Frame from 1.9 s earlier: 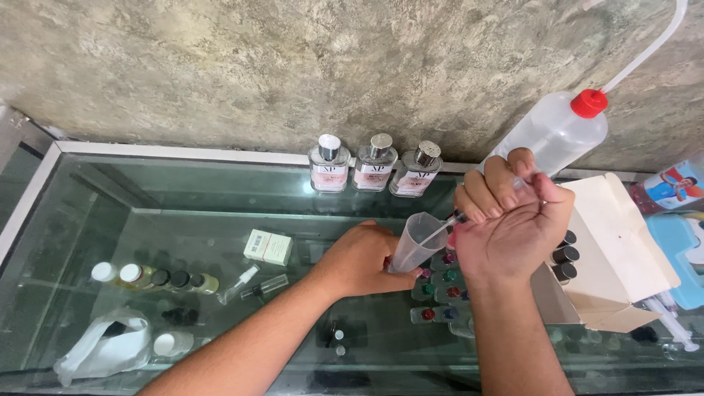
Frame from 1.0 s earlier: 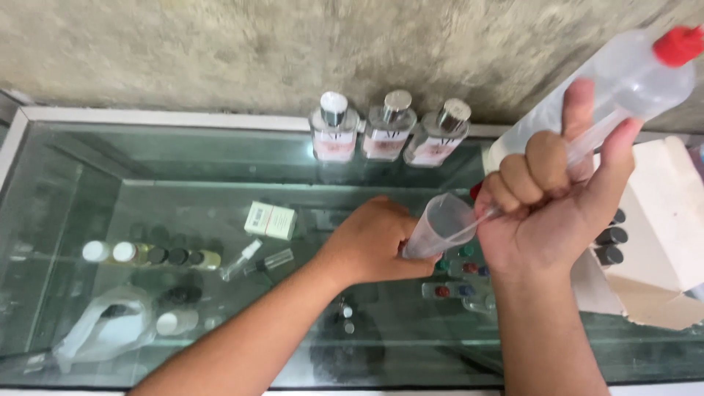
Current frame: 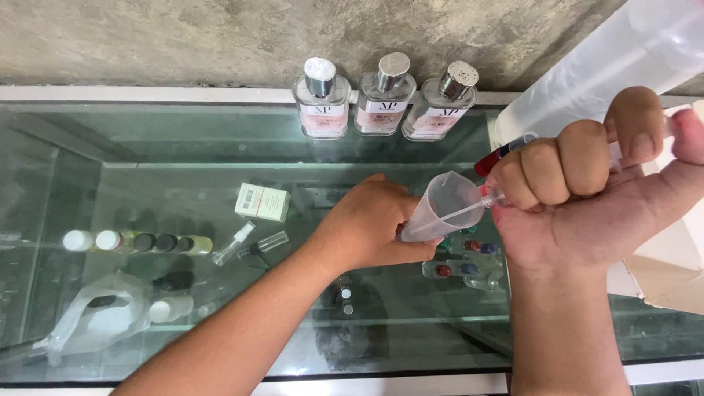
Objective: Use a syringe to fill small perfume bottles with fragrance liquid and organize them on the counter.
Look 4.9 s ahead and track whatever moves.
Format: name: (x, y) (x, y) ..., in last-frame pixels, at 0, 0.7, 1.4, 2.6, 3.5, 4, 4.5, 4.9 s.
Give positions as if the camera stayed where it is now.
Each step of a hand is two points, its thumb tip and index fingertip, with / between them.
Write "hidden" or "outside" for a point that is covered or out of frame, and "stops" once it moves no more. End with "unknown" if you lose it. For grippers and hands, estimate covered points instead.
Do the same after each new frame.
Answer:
clear plastic syringe with long needle: (572, 171) (557, 125) (590, 155) (576, 152) (572, 139) (587, 159) (564, 153) (547, 133)
left hand: (434, 245)/(407, 243) (436, 240)/(409, 238) (437, 236)/(403, 237) (436, 235)/(396, 237) (435, 236)/(395, 233) (434, 238)/(397, 238) stops
right hand: (680, 122)/(629, 165) (630, 79)/(606, 62) outside/(634, 70) outside/(629, 47) (669, 92)/(645, 46) outside/(611, 112) (665, 127)/(612, 122) (625, 84)/(589, 82)

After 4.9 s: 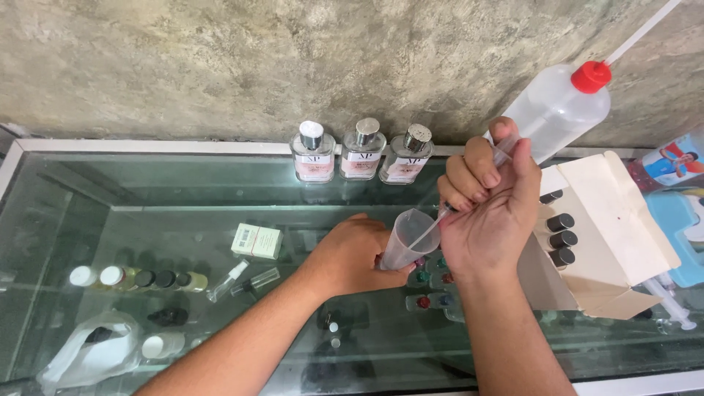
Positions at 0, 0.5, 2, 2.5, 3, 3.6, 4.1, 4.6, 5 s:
clear plastic syringe with long needle: (479, 176) (490, 182) (486, 183) (494, 188) (488, 195) (484, 187) (491, 187) (505, 198) (508, 196)
right hand: (522, 142)/(501, 141) (540, 142)/(512, 128) (526, 158)/(511, 158) (545, 151)/(519, 132) (569, 172)/(504, 184) (522, 170)/(506, 175) (540, 153)/(515, 133) (569, 170)/(531, 188) (577, 186)/(531, 184)

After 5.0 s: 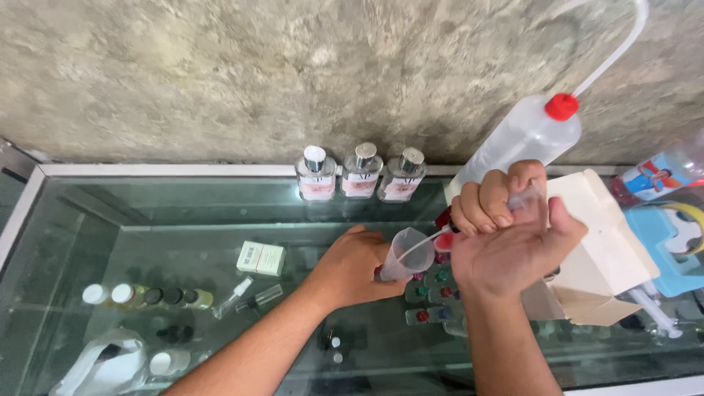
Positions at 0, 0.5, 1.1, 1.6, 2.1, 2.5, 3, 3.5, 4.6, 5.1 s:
clear plastic syringe with long needle: (493, 210) outside (453, 337) (474, 330) (464, 335) (510, 355) (475, 328) (482, 345) stops
translucent plastic measuring cylinder: (404, 256) (392, 252) (381, 260) (381, 260) (381, 260) (381, 260) (381, 260) (381, 260) (381, 260) (363, 242)
small clear glass perfume bottle: hidden hidden hidden hidden hidden hidden hidden hidden (529, 297) (462, 289)
metallic spray cap with dip tube: (542, 281) (542, 281) (542, 281) (542, 281) (542, 281) (542, 281) (542, 281) (542, 281) (545, 287) (514, 290)
left hand: (407, 280)/(380, 282) (396, 295)/(389, 236) (445, 278)/(466, 309) (477, 291)/(492, 346) (442, 277)/(466, 326) outside/(458, 327) (340, 306)/(349, 322) (339, 305)/(348, 323) (359, 306)/(351, 298) (367, 268)/(359, 254)
right hand: (552, 200)/(513, 199) (702, 395)/outside (434, 388)/(425, 360) (449, 347)/(439, 355) outside/(439, 395) (510, 384)/(491, 386) (481, 362)/(476, 326) (534, 297)/(525, 276) (525, 299)/(532, 267) (481, 284)/(466, 298)

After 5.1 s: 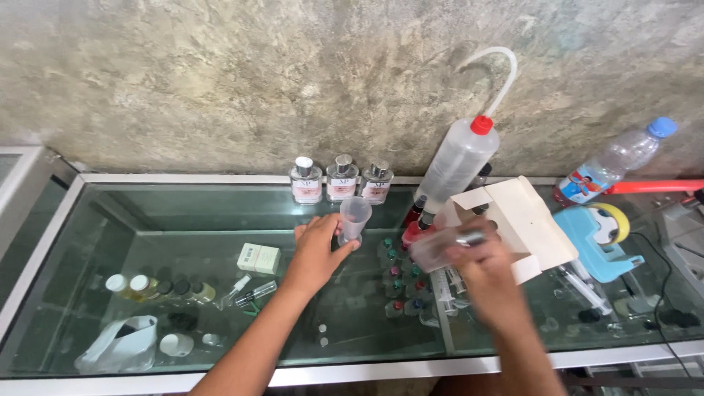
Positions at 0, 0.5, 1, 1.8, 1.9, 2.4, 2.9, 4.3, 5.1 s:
small clear glass perfume bottle: (435, 250) (382, 301) (393, 277) (391, 294) (390, 295) (382, 287) (398, 249) (390, 230) (387, 237)
metallic spray cap with dip tube: (471, 238) (368, 276) (381, 262) (363, 287) (362, 285) (329, 270) (339, 273) (357, 283) (357, 283)
left hand: (357, 244)/(350, 232) (368, 279)/(384, 252) (324, 253)/(328, 245) (369, 297)/(362, 288) (370, 290)/(358, 288) (341, 258)/(327, 289) (328, 275)/(355, 271) (359, 227)/(343, 202) (361, 224)/(362, 193)
right hand: (449, 243)/(438, 258) (374, 299)/(361, 287) (377, 282)/(385, 261) (373, 306)/(372, 302) (371, 305)/(376, 300) (379, 298)/(380, 272) (397, 251)/(382, 237) (376, 236)/(377, 229) (366, 236)/(367, 227)

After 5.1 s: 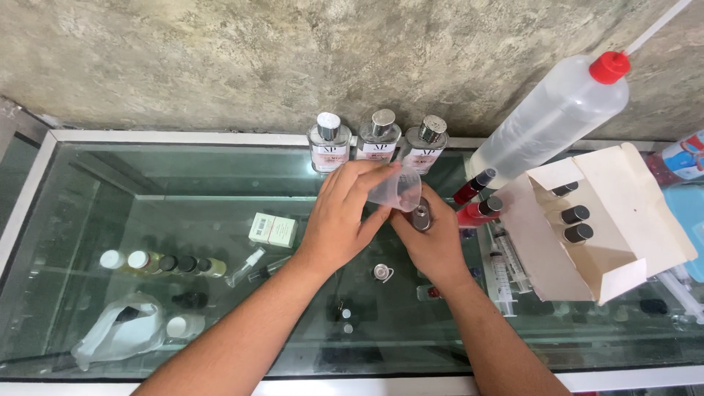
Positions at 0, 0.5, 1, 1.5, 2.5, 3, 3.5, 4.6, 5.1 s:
left hand: (391, 202)/(394, 164) (391, 199)/(408, 171) (388, 197)/(413, 173) (384, 195)/(415, 172) (384, 194)/(418, 174) stops

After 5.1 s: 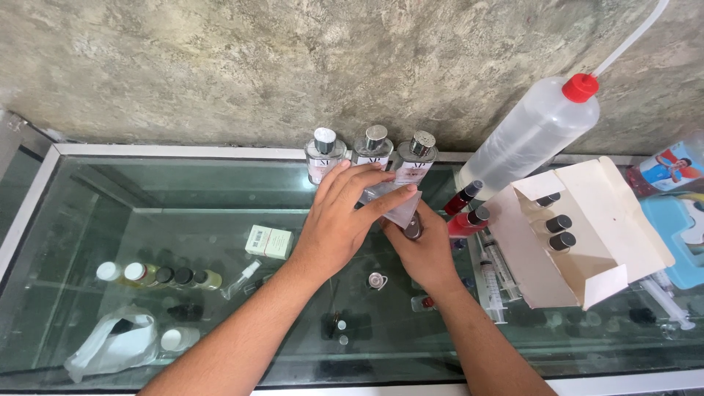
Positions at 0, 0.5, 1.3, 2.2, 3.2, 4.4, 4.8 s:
translucent plastic measuring cylinder: (388, 200) (389, 202) (416, 173) (467, 126) (478, 176) stops
metallic spray cap with dip tube: (376, 280) (376, 280) (376, 280) (376, 280) (376, 280) (362, 227) (366, 228)
left hand: (378, 201)/(410, 185) (374, 203)/(410, 187) (415, 193)/(440, 151) (478, 143)/(471, 89) (450, 165)/(450, 160) (370, 241)/(362, 230) (374, 250)/(370, 220)
right hand: (387, 221)/(390, 202) (384, 221)/(385, 208) (379, 221)/(388, 223) (378, 222)/(390, 225) (391, 228)/(404, 207) (387, 250)/(417, 200) (528, 327)/(511, 298)

